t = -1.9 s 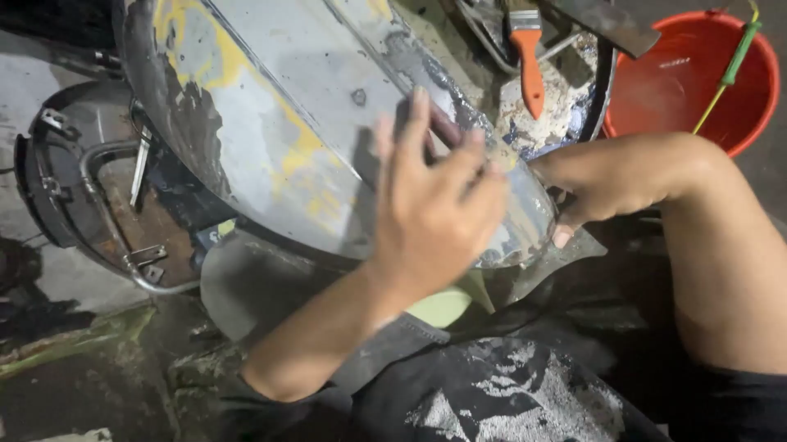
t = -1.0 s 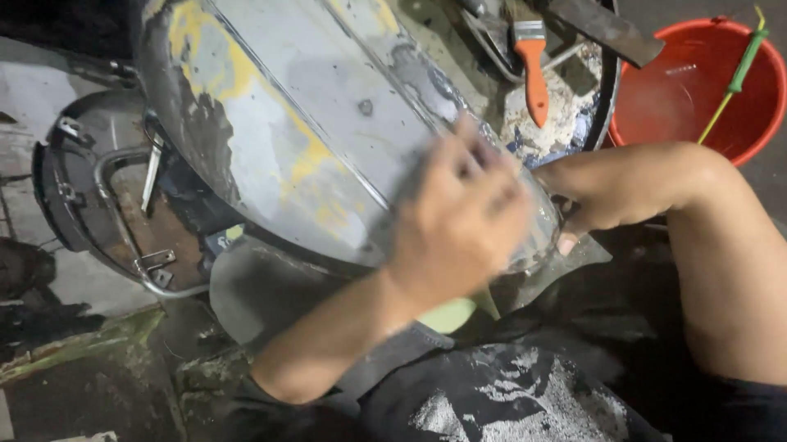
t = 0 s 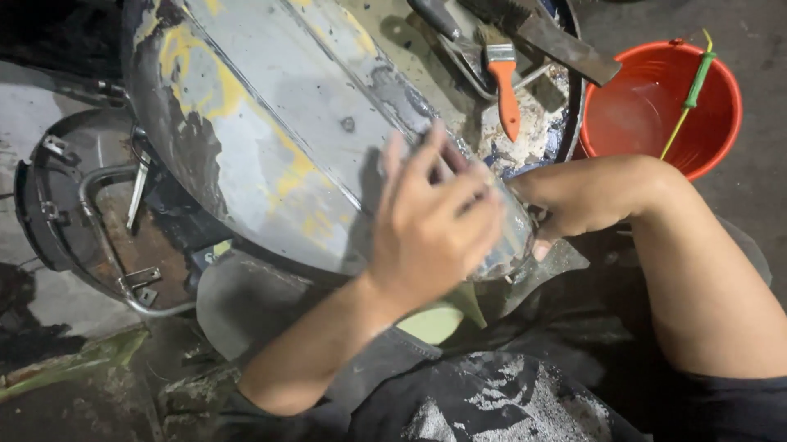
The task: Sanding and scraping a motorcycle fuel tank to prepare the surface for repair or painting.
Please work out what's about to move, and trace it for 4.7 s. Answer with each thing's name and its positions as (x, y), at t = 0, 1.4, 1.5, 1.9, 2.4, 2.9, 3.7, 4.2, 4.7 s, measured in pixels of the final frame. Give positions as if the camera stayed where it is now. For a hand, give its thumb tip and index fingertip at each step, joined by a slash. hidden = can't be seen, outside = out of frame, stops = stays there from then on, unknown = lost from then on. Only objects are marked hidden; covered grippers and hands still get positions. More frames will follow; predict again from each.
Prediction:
folded maroon sandpaper: (450, 160) (493, 221) (471, 191) (426, 165) (467, 199) (473, 181) (423, 140) (505, 220) (445, 160)
left hand: (507, 201)/(499, 201) (529, 261)/(525, 262) (505, 228)/(503, 218) (481, 208)/(467, 208) (506, 240)/(506, 231) (504, 232)/(519, 215) (483, 191)/(475, 182) (534, 255)/(534, 258) (501, 216)/(499, 212)
right hand: (536, 261)/(508, 226) (543, 247)/(514, 223) (542, 253)/(501, 224) (539, 251)/(505, 231) (542, 252)/(519, 224) (541, 249)/(493, 223) (542, 249)/(506, 226) (542, 248)/(528, 230) (538, 253)/(504, 229)

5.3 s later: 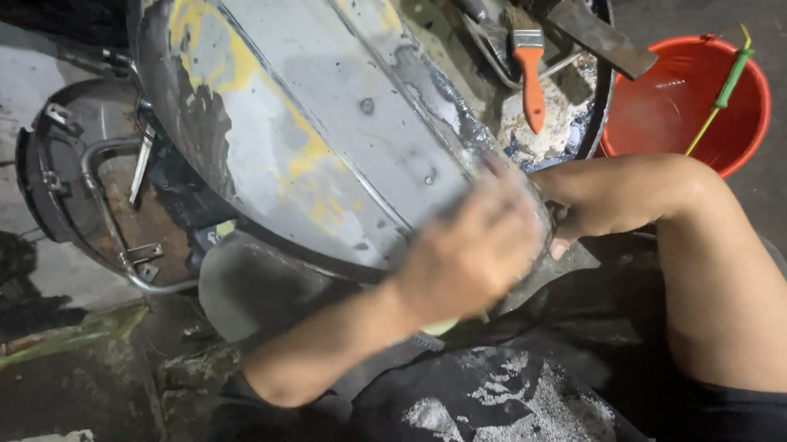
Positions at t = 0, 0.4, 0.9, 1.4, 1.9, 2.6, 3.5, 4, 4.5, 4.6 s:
folded maroon sandpaper: (500, 172) (482, 143) (532, 212) (480, 140) (532, 197) (483, 148) (509, 204) (477, 182) (495, 179) (506, 201)
left hand: (523, 225)/(535, 207) (532, 209)/(533, 198) (552, 265)/(544, 271) (534, 204)/(530, 197) (554, 257)/(556, 250) (523, 209)/(530, 201) (541, 252)/(544, 253) (522, 206)/(521, 203) (530, 222)/(532, 206) (535, 234)/(530, 227)
right hand: (562, 251)/(520, 222) (556, 254)/(526, 213) (560, 228)/(545, 232) (555, 249)/(538, 224) (554, 243)/(538, 236) (559, 248)/(524, 219) (558, 245)/(511, 214) (561, 247)/(521, 219) (560, 249)/(520, 222) (559, 246)/(527, 221)

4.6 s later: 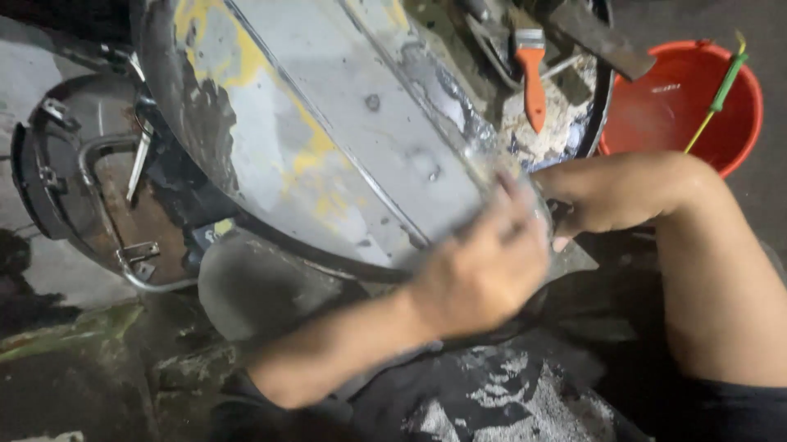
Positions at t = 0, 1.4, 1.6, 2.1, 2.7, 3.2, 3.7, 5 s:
folded maroon sandpaper: (509, 199) (507, 197) (453, 141) (434, 139) (397, 163) (498, 55) hidden (494, 23)
orange-handled paintbrush: (531, 66) (531, 66) (531, 66) (531, 66) (531, 66) (531, 66) (531, 66) outside
left hand: (538, 230)/(532, 224) (562, 244)/(538, 247) (515, 206)/(505, 201) (432, 191)/(482, 189) (427, 188)/(429, 184) (434, 257)/(404, 257) (457, 242)/(431, 228) (421, 263)/(390, 222)
right hand: (559, 246)/(527, 221) (559, 242)/(527, 229) (557, 248)/(524, 226) (559, 246)/(520, 141) (451, 118)/(453, 79) (518, 35)/(498, 56) outside outside/(620, 4)

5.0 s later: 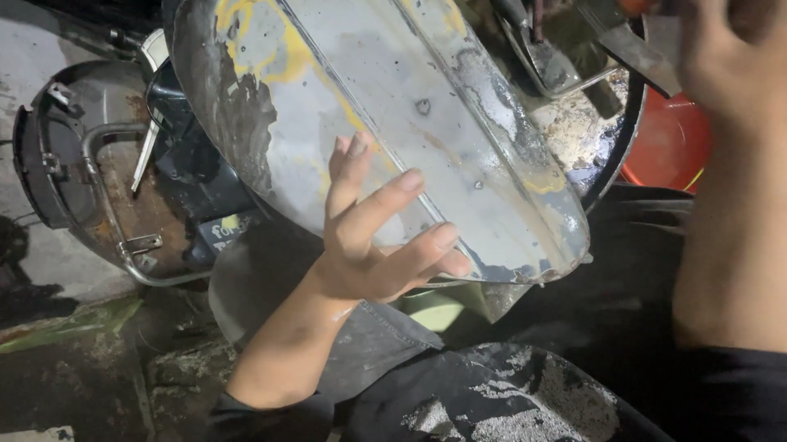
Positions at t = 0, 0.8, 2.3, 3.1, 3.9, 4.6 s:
orange-handled paintbrush: (630, 6) (601, 187) (624, 131) (624, 196) (631, 118) (556, 230)
left hand: (469, 271)/(449, 230) (488, 243)/(478, 195) (492, 247)/(483, 193) (491, 251)/(487, 194) (492, 251)/(489, 194) (477, 258)/(467, 191)
right hand: outside/(656, 19) (606, 191)/(591, 176) (632, 125)/(632, 98) (639, 188)/(615, 179) (642, 106)/(648, 96) (566, 248)/(550, 235)

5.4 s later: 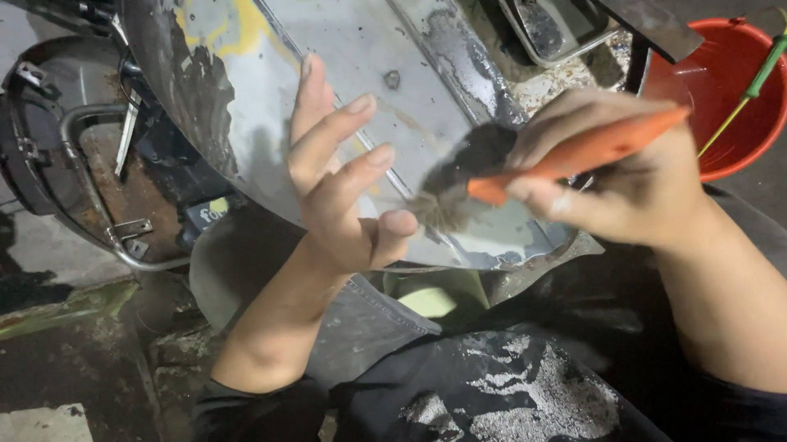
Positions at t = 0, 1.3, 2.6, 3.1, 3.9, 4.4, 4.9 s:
orange-handled paintbrush: (507, 184) (612, 26) hidden hidden (509, 70) stops
gray-handled scraper: hidden hidden hidden hidden hidden (374, 121) (301, 81)
left hand: (399, 226)/(387, 155) (367, 217)/(360, 152) (353, 224)/(350, 159) (350, 225)/(347, 156) (378, 164)/(358, 109) (413, 166)/(370, 97) (312, 103)/(282, 57)
right hand: (524, 189)/(528, 172) (643, 24)/(607, 11) (513, 1)/outside (625, 7)/outside unknown

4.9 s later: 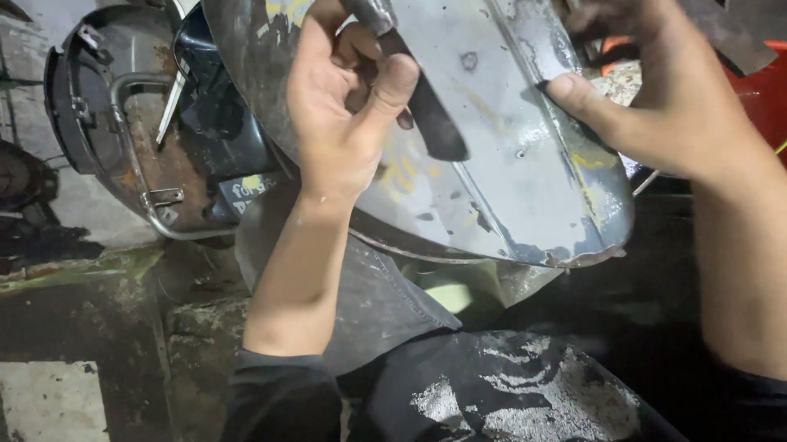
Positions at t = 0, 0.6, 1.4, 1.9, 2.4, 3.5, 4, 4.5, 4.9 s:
gray-handled scraper: (391, 43) (424, 71) (421, 64) (433, 69) (442, 89) (493, 152) (538, 186) (556, 204) (493, 172)
left hand: (403, 65)/(373, 19) (465, 85)/(438, 60) (444, 78)/(423, 51) (457, 86)/(439, 45) (474, 110)/(454, 87) (520, 193)/(469, 205) (543, 237)/(509, 213) (548, 246)/(554, 202) (524, 224)/(512, 201)
right hand: (558, 80)/(582, 16) (562, 93)/(590, 135) (564, 97)/(586, 136) (567, 94)/(590, 140) (567, 92)/(595, 140) (568, 92)/(590, 141) (570, 91)/(599, 142) (574, 90)/(605, 141) (574, 94)/(597, 140)

